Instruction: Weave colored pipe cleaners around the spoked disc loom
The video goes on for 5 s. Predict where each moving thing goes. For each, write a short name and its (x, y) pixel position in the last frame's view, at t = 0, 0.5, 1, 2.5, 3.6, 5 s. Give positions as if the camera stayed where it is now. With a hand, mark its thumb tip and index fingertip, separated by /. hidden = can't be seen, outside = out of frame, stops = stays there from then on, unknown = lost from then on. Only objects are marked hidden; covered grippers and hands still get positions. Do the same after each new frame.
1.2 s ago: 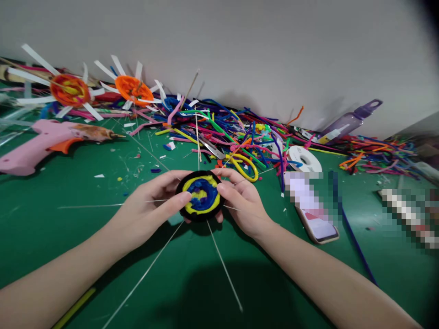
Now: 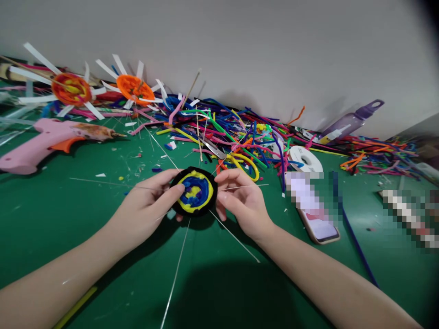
spoked disc loom woven with black, yellow and blue pipe cleaners: (195, 192) (191, 188) (195, 195) (195, 196) (185, 172) (204, 135)
left hand: (190, 183)/(195, 174) (187, 178)/(191, 172) (191, 185)/(195, 179) (193, 185)/(198, 180) (183, 175)/(184, 172) (147, 155)/(160, 146)
right hand: (216, 195)/(217, 183) (208, 200)/(217, 192) (212, 198)/(211, 177) (210, 199)/(209, 184) (215, 207)/(220, 229) (219, 185)/(207, 193)

